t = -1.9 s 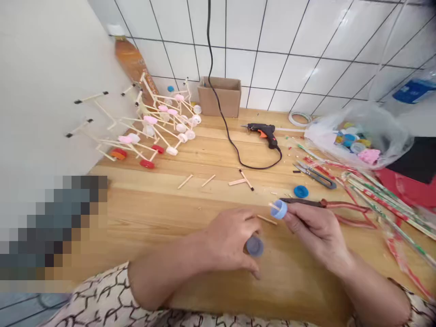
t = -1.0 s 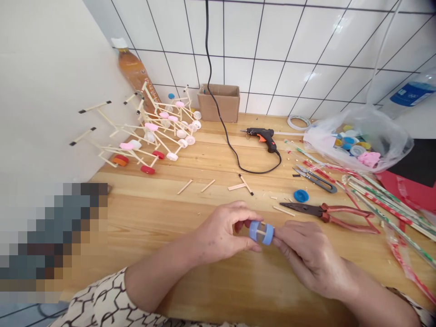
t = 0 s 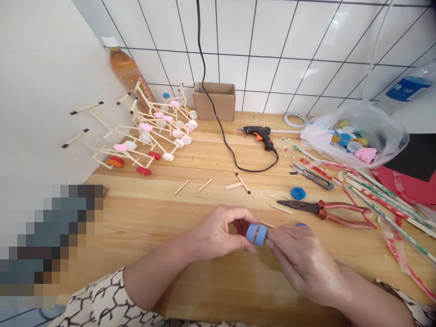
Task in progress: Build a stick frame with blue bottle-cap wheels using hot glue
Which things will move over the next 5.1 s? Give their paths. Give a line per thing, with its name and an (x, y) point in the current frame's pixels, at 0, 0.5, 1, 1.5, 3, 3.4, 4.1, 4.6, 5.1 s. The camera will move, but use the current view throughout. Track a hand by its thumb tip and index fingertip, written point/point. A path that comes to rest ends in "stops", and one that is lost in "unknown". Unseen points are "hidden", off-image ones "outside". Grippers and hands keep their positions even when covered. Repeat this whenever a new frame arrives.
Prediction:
light blue bottle cap with stick axle: (261, 235) (261, 239) (265, 230) (270, 235) (267, 225) (268, 234) (266, 224) (265, 230) (265, 222)
light blue bottle cap: (252, 233) (253, 237) (255, 230) (256, 236) (256, 224) (259, 232) (257, 223) (258, 228) (257, 222)
left hand: (259, 256)/(260, 233) (261, 259)/(261, 236) (268, 251)/(269, 220) (262, 248)/(268, 230) (261, 236)/(265, 216) (262, 245)/(266, 224) (264, 231)/(269, 216) (262, 237)/(265, 220) (265, 235)/(270, 212)
right hand: (273, 243)/(268, 255) (269, 248)/(262, 259) (266, 236)/(270, 252) (271, 244)/(264, 247) (270, 233)/(270, 244) (274, 239)/(271, 252) (264, 235)/(266, 214) (265, 239)/(260, 222) (265, 232)/(259, 215)

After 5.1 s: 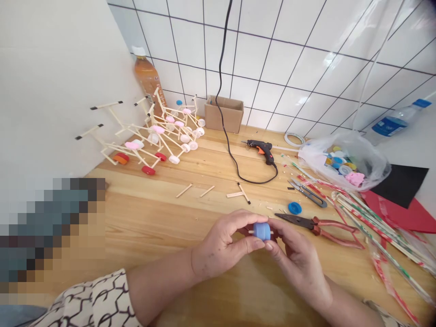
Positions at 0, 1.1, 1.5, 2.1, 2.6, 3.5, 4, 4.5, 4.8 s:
light blue bottle cap with stick axle: (266, 232) (261, 243) (263, 248) (267, 249) (269, 251) (272, 225) (265, 230) (268, 232) (265, 235)
light blue bottle cap: (259, 231) (255, 243) (257, 248) (261, 250) (262, 252) (263, 224) (257, 228) (260, 229) (258, 233)
left hand: (267, 244)/(272, 222) (266, 269)/(268, 239) (269, 284)/(268, 244) (269, 277)/(269, 246) (272, 276)/(269, 247) (260, 233)/(254, 225) (253, 224)/(250, 228) (262, 235)/(260, 221) (263, 243)/(266, 230)
right hand: (265, 242)/(260, 224) (264, 233)/(267, 251) (264, 234)/(275, 253) (266, 234)/(274, 253) (269, 235)/(276, 253) (277, 220)/(278, 238) (267, 235)/(268, 229) (264, 242)/(262, 224) (262, 245)/(261, 226)

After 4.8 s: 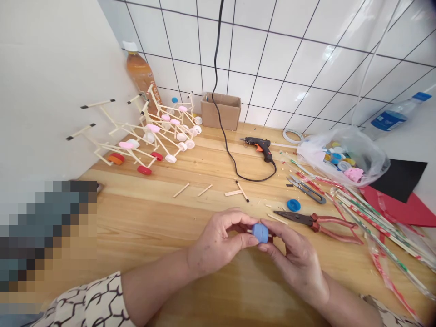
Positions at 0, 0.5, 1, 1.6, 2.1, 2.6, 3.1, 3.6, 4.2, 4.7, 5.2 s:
light blue bottle cap with stick axle: (264, 233) (264, 236) (263, 232) (262, 226) (262, 232) (263, 231) (260, 225) (260, 232) (260, 226) (260, 235) (261, 242)
light blue bottle cap: (257, 232) (257, 235) (256, 230) (254, 224) (255, 234) (255, 232) (253, 223) (253, 231) (253, 225) (253, 235) (254, 240)
left hand: (261, 241)/(265, 229) (259, 242)/(264, 231) (260, 238)/(261, 226) (258, 233)/(260, 219) (255, 241)/(266, 227) (253, 239)/(264, 226) (257, 225)/(263, 215) (258, 239)/(261, 227) (257, 235)/(259, 219) (261, 252)/(268, 226) (259, 253)/(270, 234)
right hand: (260, 244)/(259, 224) (261, 247)/(259, 228) (259, 240)/(257, 222) (264, 236)/(262, 219) (265, 241)/(259, 227) (264, 242)/(257, 225) (260, 241)/(262, 215) (263, 241)/(257, 223) (267, 229)/(261, 224) (264, 234)/(261, 240) (264, 238)/(267, 252)

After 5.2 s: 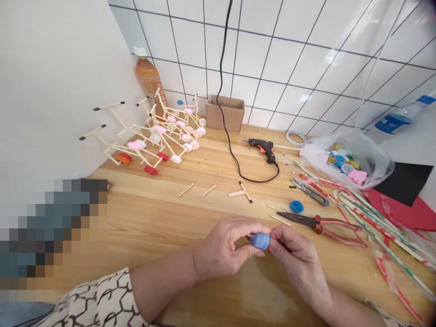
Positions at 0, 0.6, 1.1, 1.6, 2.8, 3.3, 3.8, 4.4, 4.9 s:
light blue bottle cap with stick axle: (265, 242) (266, 233) (263, 238) (263, 236) (267, 236) (270, 243) (271, 241) (270, 233) (269, 231)
light blue bottle cap: (258, 240) (259, 232) (255, 237) (256, 234) (260, 236) (262, 241) (262, 239) (262, 231) (262, 232)
left hand: (263, 252)/(274, 234) (265, 249)/(269, 219) (269, 259)/(272, 230) (269, 255)/(268, 232) (257, 231)/(253, 244) (257, 237)/(251, 248) (259, 237)/(250, 245) (259, 227)/(251, 237) (262, 229)/(252, 241)
right hand: (268, 238)/(270, 252) (274, 235)/(271, 240) (272, 240)/(267, 246) (272, 242)/(270, 248) (266, 244)/(264, 230) (269, 254)/(267, 234) (269, 252)/(267, 232) (276, 234)/(271, 240) (278, 232)/(273, 235)

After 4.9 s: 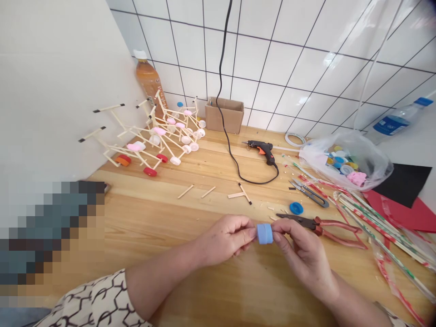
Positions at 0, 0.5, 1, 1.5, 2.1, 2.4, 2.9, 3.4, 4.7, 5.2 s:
light blue bottle cap with stick axle: (268, 233) (269, 236) (272, 244) (272, 242) (269, 241) (269, 234) (266, 236) stops
left hand: (261, 231)/(251, 243) (256, 235)/(248, 248) (261, 236)/(248, 251) (257, 238)/(253, 253) (254, 240)/(255, 249) (253, 230)/(250, 242) (260, 244)/(267, 230) (261, 249)/(269, 233) (270, 244)/(272, 235) (266, 238)/(269, 232)
right hand: (277, 234)/(272, 237) (265, 245)/(260, 227) (265, 256)/(261, 234) (266, 256)/(261, 235) (269, 243)/(262, 233) (269, 238)/(264, 229) (270, 236)/(266, 227) (268, 240)/(263, 228) (266, 247)/(260, 227) (266, 246)/(261, 229)

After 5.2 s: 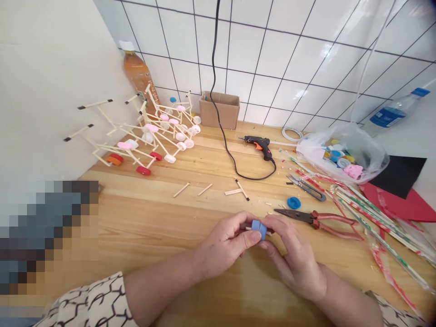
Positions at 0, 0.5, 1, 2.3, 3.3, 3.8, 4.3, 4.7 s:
light blue bottle cap with stick axle: (263, 232) (263, 235) (259, 224) (262, 227) (284, 223) (281, 228) stops
light blue bottle cap: (255, 229) (256, 233) (253, 223) (255, 225) (277, 222) (276, 226) stops
short wooden stick: (204, 189) (204, 189) (204, 189) (204, 189) (213, 193) (223, 196) stops
left hand: (264, 234)/(268, 228) (262, 243)/(271, 228) (260, 226)/(268, 219) (267, 256)/(265, 220) (208, 196)/(207, 201) (223, 198)/(220, 203) (223, 208)/(220, 206) (223, 211)/(220, 205)
right hand: (264, 242)/(259, 225) (266, 245)/(258, 225) (270, 236)/(262, 214) (268, 227)/(266, 234) (292, 225)/(289, 229) (296, 223)/(299, 229) (261, 189)/(263, 194) (253, 188)/(255, 192)

